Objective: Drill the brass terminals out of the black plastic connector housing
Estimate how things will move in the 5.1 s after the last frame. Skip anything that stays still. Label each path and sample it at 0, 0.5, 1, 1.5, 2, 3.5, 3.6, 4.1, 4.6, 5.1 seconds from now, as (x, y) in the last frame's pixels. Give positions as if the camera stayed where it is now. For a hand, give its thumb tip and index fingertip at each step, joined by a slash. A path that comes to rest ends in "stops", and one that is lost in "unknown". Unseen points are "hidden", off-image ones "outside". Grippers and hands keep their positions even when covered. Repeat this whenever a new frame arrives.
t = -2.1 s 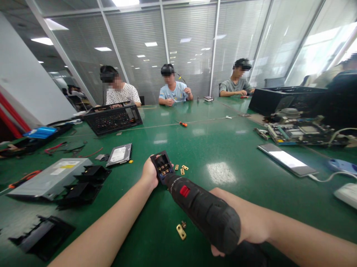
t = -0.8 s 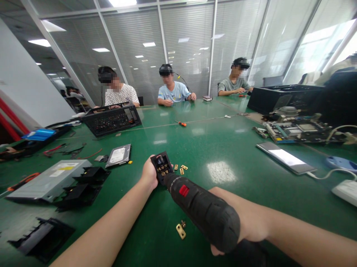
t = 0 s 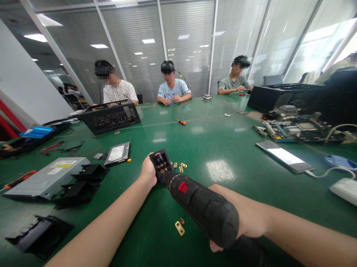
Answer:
right hand: outside/(217, 240) outside/(212, 234) outside/(211, 234) outside/(210, 235) outside/(206, 235) outside/(210, 237) outside/(211, 237) outside/(212, 239) outside/(212, 238) outside/(214, 240)

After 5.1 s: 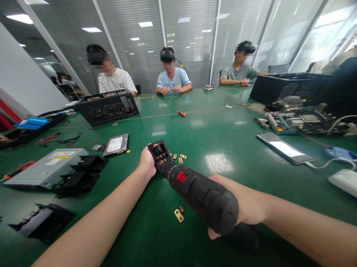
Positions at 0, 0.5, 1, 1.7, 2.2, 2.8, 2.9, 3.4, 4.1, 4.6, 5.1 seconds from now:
black cordless drill: (202, 194) (202, 194) (202, 194) (203, 193) (202, 194) (200, 197) (202, 193) (207, 175) (207, 178) stops
right hand: (218, 263)/(212, 227) (218, 262)/(210, 226) (215, 257)/(214, 227) (216, 258)/(210, 223) (217, 263)/(214, 227) (207, 233)/(204, 215) (206, 224)/(206, 212) (215, 210)/(195, 193) (203, 208)/(196, 190) (203, 214)/(194, 191) (202, 208)/(197, 194)

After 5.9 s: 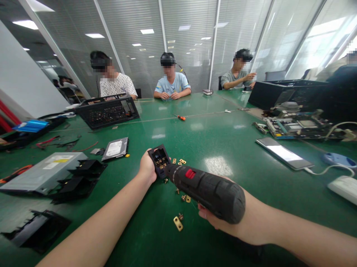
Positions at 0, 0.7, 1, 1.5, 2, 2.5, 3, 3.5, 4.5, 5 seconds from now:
right hand: (208, 219)/(196, 202) (205, 218)/(184, 184) (204, 217)/(187, 191) (202, 214)/(197, 200) (206, 217)/(191, 196) (206, 217)/(190, 196) (206, 217)/(189, 196) (205, 217)/(193, 198) (203, 218)/(189, 196) (204, 220)/(194, 198)

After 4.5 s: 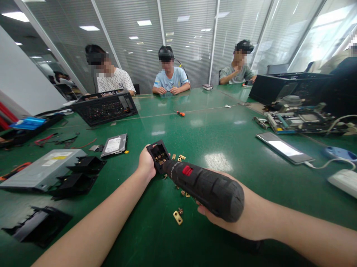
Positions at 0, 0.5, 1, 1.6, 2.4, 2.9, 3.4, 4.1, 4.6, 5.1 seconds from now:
black cordless drill: (205, 187) (207, 186) (216, 193) (216, 195) (210, 209) (210, 207) (210, 204) (210, 201) stops
left hand: (154, 146)/(160, 146) (152, 145)/(158, 145) (145, 140)/(153, 142) (146, 136)/(159, 144) (150, 140)/(159, 146) stops
right hand: (202, 213)/(188, 191) (203, 215)/(193, 193) (202, 237)/(196, 217) (198, 238)/(191, 209) (193, 228)/(193, 219) (199, 237)/(211, 229) unknown

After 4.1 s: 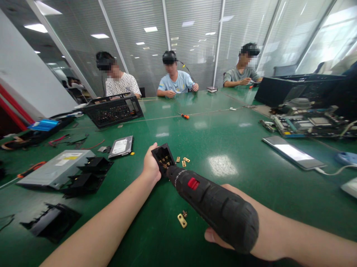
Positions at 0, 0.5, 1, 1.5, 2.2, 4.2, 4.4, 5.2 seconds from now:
right hand: (206, 244)/(213, 237) (206, 243)/(207, 238) (206, 241)/(213, 243) (205, 241)/(207, 237) (207, 235)/(213, 234) (207, 242)/(211, 224) (208, 240)/(213, 224) (205, 238)/(206, 225)

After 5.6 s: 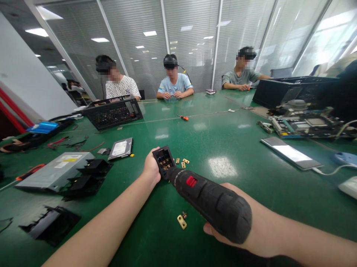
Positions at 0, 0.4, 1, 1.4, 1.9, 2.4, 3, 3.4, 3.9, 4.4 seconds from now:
right hand: (203, 240)/(208, 232) (206, 242)/(206, 230) outside/(194, 233) outside/(195, 230) (219, 263)/(218, 241) outside/(195, 236) outside/(203, 234) outside/(206, 232) (217, 265)/(222, 238) outside/(208, 233)

